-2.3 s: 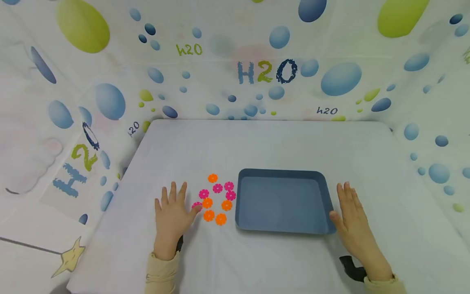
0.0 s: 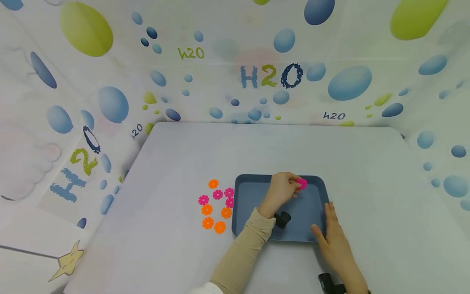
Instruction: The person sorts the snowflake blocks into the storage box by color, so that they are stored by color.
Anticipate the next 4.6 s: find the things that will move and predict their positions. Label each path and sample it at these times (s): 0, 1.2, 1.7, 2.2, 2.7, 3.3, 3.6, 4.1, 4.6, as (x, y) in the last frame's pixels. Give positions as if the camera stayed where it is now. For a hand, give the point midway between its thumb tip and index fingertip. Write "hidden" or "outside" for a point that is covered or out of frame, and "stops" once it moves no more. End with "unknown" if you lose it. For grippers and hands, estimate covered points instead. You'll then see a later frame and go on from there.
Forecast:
pink snowflake block: (302, 184) (311, 192) stops
pink snowflake block: (203, 200) (203, 200) (203, 200) (202, 199) (203, 200) (255, 175) (294, 185) (297, 191) (299, 192)
left hand: (294, 182) (238, 163) (185, 194) (198, 196) (197, 194) (246, 170) (284, 182) (288, 186) (282, 180)

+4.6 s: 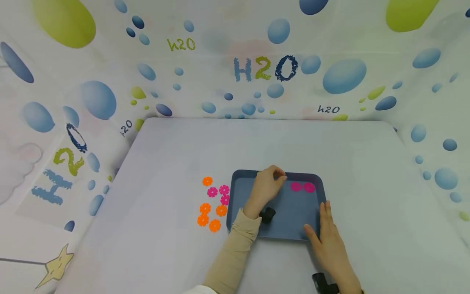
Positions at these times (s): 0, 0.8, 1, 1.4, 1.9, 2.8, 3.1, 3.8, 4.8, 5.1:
pink snowflake block: (212, 192) (212, 192) (212, 192) (210, 193) (222, 172) (284, 184) stops
left hand: (278, 175) (209, 191) (208, 193) (206, 193) (217, 170) (277, 187) (276, 190) (217, 179) (218, 191) (217, 188)

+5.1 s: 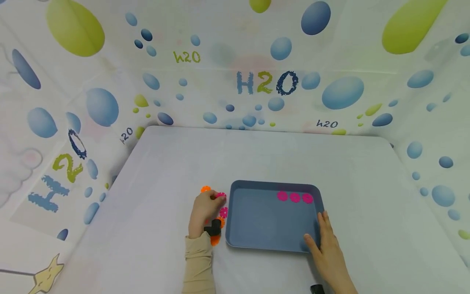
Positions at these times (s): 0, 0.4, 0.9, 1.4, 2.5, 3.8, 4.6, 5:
pink snowflake block: (220, 195) (223, 178) (272, 189) (269, 194) stops
pink snowflake block: (223, 212) (223, 212) (223, 212) (223, 212) (223, 212) (224, 211) (212, 193) (239, 182)
left hand: (216, 198) (221, 178) (266, 191) (264, 198) (235, 177) (220, 208) (213, 192) (235, 179)

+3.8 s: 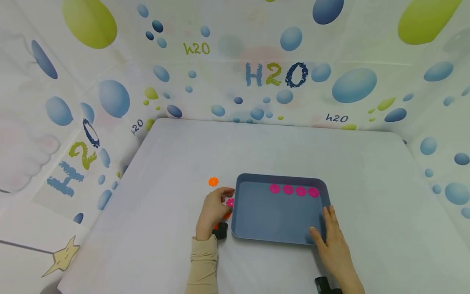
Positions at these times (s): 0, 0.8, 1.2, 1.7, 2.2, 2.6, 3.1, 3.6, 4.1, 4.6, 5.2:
pink snowflake block: (231, 203) (220, 185) (246, 175) (260, 187) (262, 188) (262, 189) (265, 188) stops
left hand: (227, 200) (220, 184) (242, 172) (255, 185) (258, 192) (259, 193) (260, 186) (235, 164) (204, 171) (208, 179) (214, 182)

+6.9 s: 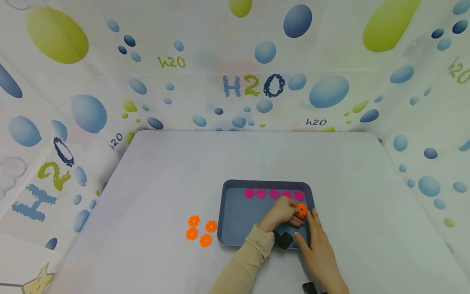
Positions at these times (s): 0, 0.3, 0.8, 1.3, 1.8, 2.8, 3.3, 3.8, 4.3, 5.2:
orange snowflake block: (194, 220) (194, 220) (194, 220) (194, 220) (194, 221) (199, 200) (247, 181) (289, 203) (284, 210) (287, 210)
left hand: (294, 210) (295, 215) (284, 203) (205, 193) (189, 214) (196, 196) (244, 181) (281, 204) (280, 215) (266, 193)

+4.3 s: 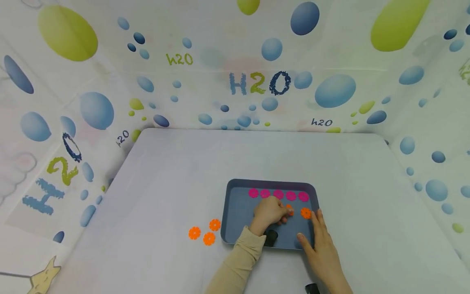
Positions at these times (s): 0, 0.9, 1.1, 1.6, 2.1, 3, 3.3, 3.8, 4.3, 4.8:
orange snowflake block: (215, 225) (215, 225) (215, 225) (215, 225) (212, 224) (206, 215) (199, 204) (225, 186) (270, 191) (276, 202)
left hand: (284, 214) (270, 192) (241, 182) (202, 201) (208, 221) (201, 217) (195, 204) (220, 186) (263, 187) (268, 196)

